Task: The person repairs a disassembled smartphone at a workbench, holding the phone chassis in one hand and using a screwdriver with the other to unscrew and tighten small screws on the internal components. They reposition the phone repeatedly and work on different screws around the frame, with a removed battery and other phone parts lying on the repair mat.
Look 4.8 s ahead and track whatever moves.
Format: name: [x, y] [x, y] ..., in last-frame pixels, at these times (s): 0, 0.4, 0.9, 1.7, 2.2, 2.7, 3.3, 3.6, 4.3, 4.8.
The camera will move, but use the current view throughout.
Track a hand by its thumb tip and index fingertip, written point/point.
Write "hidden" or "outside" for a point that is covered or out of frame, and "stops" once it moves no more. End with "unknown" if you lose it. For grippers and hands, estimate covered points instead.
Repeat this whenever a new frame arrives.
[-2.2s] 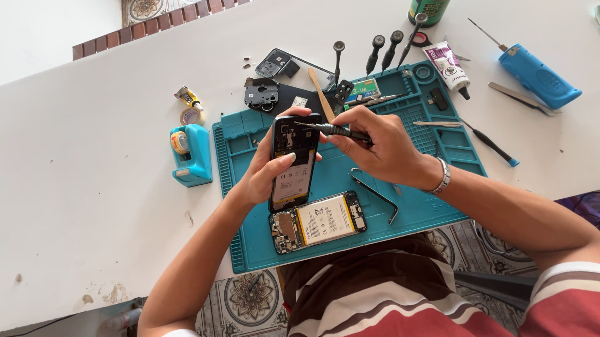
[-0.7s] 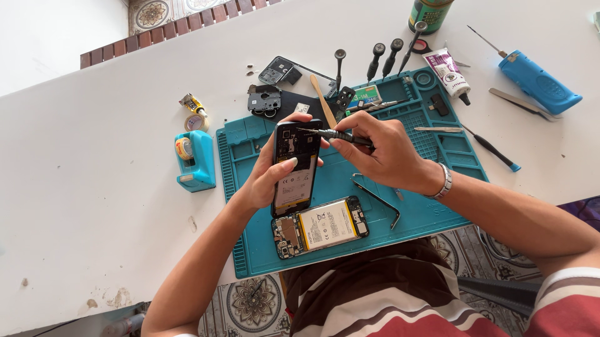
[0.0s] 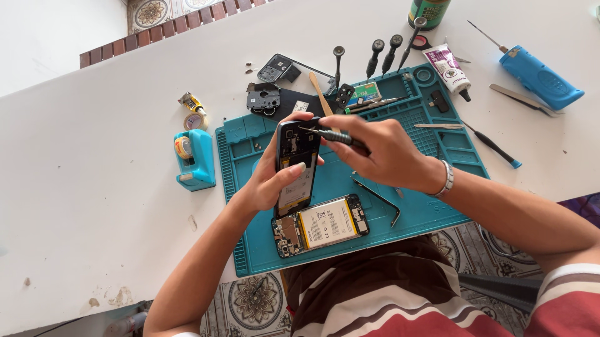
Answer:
opened black smartphone chassis: [296, 168] [299, 168] [298, 168] [299, 167] [299, 167] [302, 171] [297, 166] [288, 157] [280, 148] [283, 148]
black precision screwdriver: [339, 138] [339, 147] [339, 147] [340, 142] [340, 143] [343, 146] [346, 132] [343, 131] [375, 153] [359, 138]
left hand: [301, 168]/[309, 114] [305, 173]/[312, 119] [306, 171]/[310, 116] [308, 173]/[313, 116] [308, 173]/[314, 116] [312, 183]/[314, 116] [287, 145]/[304, 108] [272, 130]/[293, 100] [269, 126]/[282, 95] [276, 124]/[289, 95]
right hand: [335, 148]/[325, 123] [330, 155]/[309, 124] [332, 156]/[311, 122] [333, 152]/[316, 122] [332, 153]/[316, 124] [336, 151]/[319, 126] [338, 142]/[333, 118] [337, 139]/[332, 121] [367, 168]/[370, 157] [348, 142]/[349, 141]

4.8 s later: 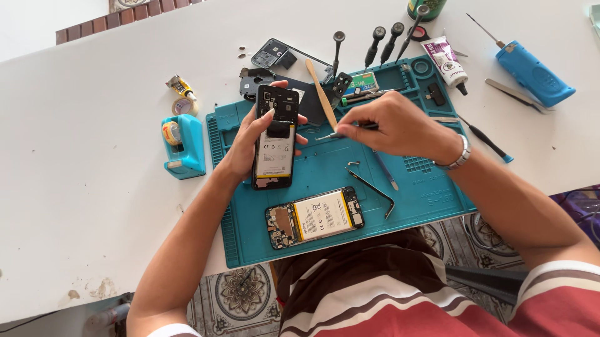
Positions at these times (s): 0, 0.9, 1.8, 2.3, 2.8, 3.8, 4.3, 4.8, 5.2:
opened black smartphone chassis: [275, 138] [286, 162] [287, 161] [287, 162] [287, 162] [287, 163] [293, 166] [294, 171] [294, 171]
black precision screwdriver: [352, 130] [343, 124] stops
left hand: [269, 112]/[282, 83] [275, 116]/[316, 117] [275, 116]/[317, 116] [276, 116]/[317, 116] [275, 115]/[316, 117] [281, 119]/[313, 114] [287, 116]/[301, 120] [293, 119]/[299, 131] [295, 120]/[299, 133]
right hand: [342, 134]/[342, 133] [337, 132]/[334, 124] [337, 131]/[331, 118] [337, 132]/[332, 120] [336, 130]/[334, 121] stops

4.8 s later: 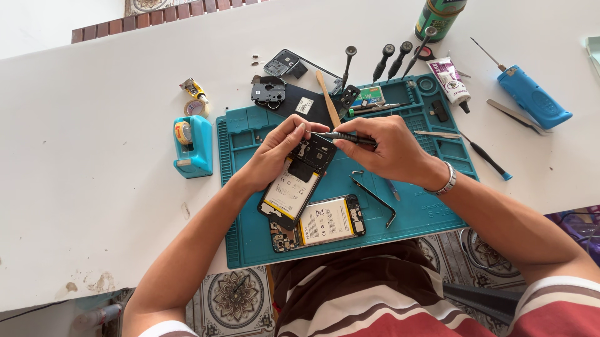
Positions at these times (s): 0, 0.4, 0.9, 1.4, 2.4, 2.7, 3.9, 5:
opened black smartphone chassis: [297, 178] [297, 178] [297, 179] [299, 178] [304, 188] stops
black precision screwdriver: [346, 137] [348, 137] [347, 139] [348, 136] [356, 131] [354, 132] [334, 133] [331, 137]
left hand: [299, 127]/[304, 139] [301, 129]/[303, 141] [304, 130]/[308, 143] [296, 124]/[311, 122] [310, 138]/[323, 131] [310, 138]/[326, 134] [318, 144]/[327, 144] [318, 143]/[327, 143]
right hand: [339, 146]/[337, 134] [340, 144]/[339, 134] [341, 147]/[338, 135] [342, 145]/[339, 129] [343, 141]/[343, 131] [342, 142]/[342, 132] [337, 144]/[332, 114] [335, 153]/[323, 120]

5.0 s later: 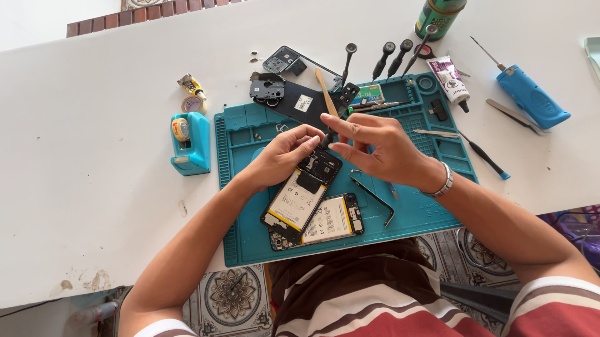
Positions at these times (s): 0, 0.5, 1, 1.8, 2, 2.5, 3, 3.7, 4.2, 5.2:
opened black smartphone chassis: [302, 191] [302, 191] [301, 191] [302, 191] [301, 192] [301, 191] [284, 177] [286, 177] [290, 180] [293, 183]
black precision screwdriver: [329, 136] [330, 134] [331, 130] [330, 132] [327, 137] [330, 129] [343, 110] [328, 132] [349, 105] [348, 112]
left hand: [316, 141]/[326, 141] [316, 138]/[326, 142] [315, 139]/[325, 142] [314, 138]/[324, 143] [315, 139]/[325, 143] [314, 138]/[324, 143] [283, 113]/[293, 118] [282, 113]/[295, 120] [307, 128]/[317, 135] [319, 148]/[318, 150]
right hand: [334, 152]/[321, 118] [336, 151]/[324, 113] [338, 149]/[329, 107] [332, 149]/[328, 113] [329, 151]/[320, 116] [326, 146]/[324, 110] [349, 113]/[360, 75] [330, 140]/[322, 109] [355, 106]/[365, 73] [349, 114]/[361, 80]

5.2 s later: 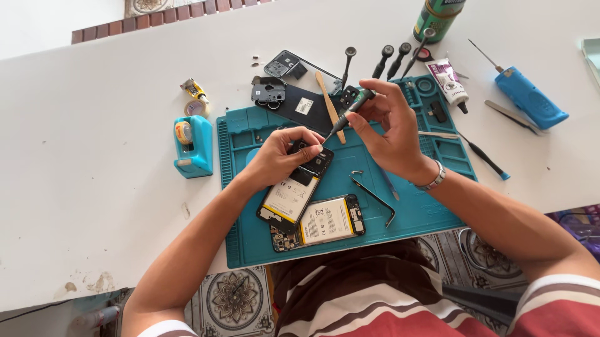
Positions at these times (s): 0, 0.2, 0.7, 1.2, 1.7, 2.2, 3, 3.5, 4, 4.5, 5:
black precision screwdriver: [348, 114] [347, 116] [346, 117] [350, 114] [343, 119] [344, 119] [345, 118] [346, 118] [346, 119] [346, 119] [337, 134]
left hand: [320, 150]/[319, 153] [322, 158]/[320, 158] [328, 171]/[333, 159] [319, 147]/[323, 155] [314, 137]/[313, 155] [312, 135]/[310, 155] [312, 135]/[311, 154] [312, 134]/[310, 153] [313, 135]/[312, 154] [314, 136]/[313, 154] [300, 124]/[321, 139]
right hand: [349, 117]/[361, 83] [349, 117]/[360, 85] [348, 120]/[357, 88] [353, 115]/[364, 83] [347, 125]/[356, 94] [348, 123]/[358, 95] [348, 123]/[360, 96] [349, 123]/[360, 94] [350, 124]/[361, 95] [350, 124]/[360, 97] [338, 141]/[352, 110]

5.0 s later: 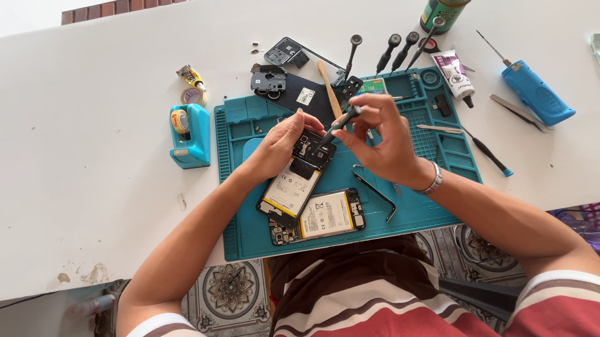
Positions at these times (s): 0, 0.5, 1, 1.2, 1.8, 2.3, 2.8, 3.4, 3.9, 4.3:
black precision screwdriver: [338, 126] [328, 135] [326, 134] [324, 136] [325, 137] [321, 140] [319, 144] [314, 150] [325, 131] [325, 130]
right hand: [339, 133]/[354, 101] [329, 147]/[337, 117] [326, 147]/[333, 116] [326, 148]/[330, 118] [327, 147]/[331, 117] [326, 151]/[327, 126] [325, 154]/[325, 129] [321, 159]/[320, 143] [331, 135]/[338, 104] [330, 134]/[337, 104]

